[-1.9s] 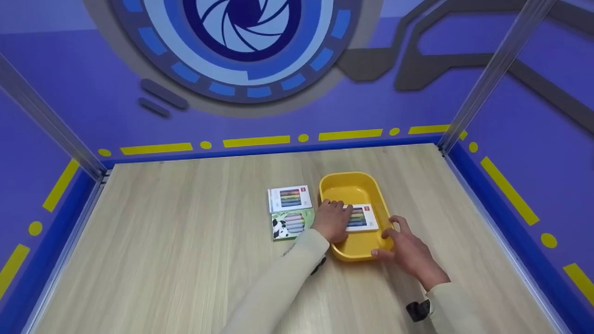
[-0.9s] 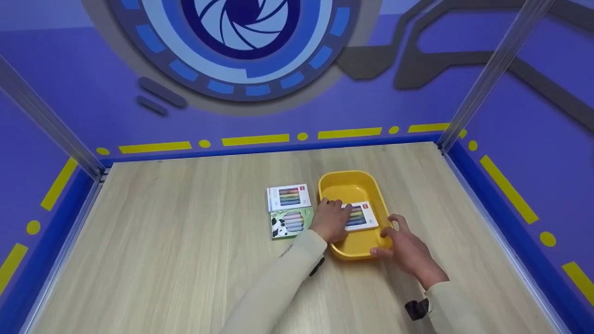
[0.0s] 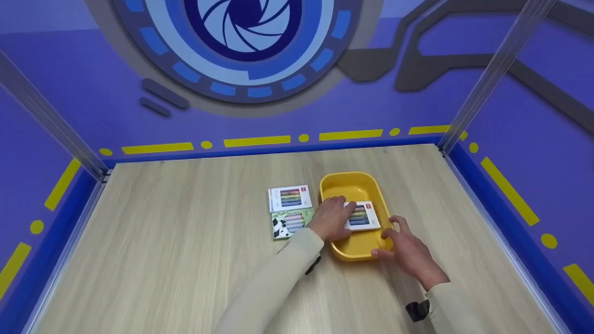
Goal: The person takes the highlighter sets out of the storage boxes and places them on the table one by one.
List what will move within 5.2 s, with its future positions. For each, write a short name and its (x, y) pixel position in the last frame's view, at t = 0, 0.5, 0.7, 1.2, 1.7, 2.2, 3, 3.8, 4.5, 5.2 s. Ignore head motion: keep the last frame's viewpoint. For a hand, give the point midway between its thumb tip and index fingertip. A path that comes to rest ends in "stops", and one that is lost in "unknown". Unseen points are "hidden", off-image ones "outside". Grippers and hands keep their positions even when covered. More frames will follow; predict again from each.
white highlighter set box: (358, 216) (357, 215) (358, 214) (356, 212) (355, 213) (355, 212) (346, 210) (341, 210) (337, 213) (331, 215)
left hand: (356, 221) (355, 219) (356, 218) (354, 218) (353, 219) (352, 220) (344, 217) (339, 217) (335, 218) (330, 220)

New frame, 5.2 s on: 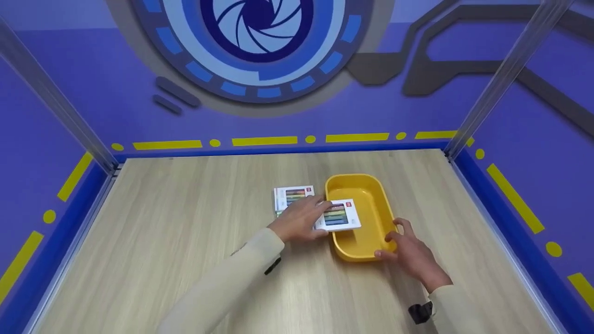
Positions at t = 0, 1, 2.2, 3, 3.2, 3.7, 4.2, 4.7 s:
white highlighter set box: (336, 215) (330, 220) (316, 224) (310, 226) (309, 225) (306, 229) (304, 235) (303, 242)
left hand: (334, 221) (328, 226) (315, 233) (309, 234) (307, 235) (304, 237) (302, 242) (301, 248)

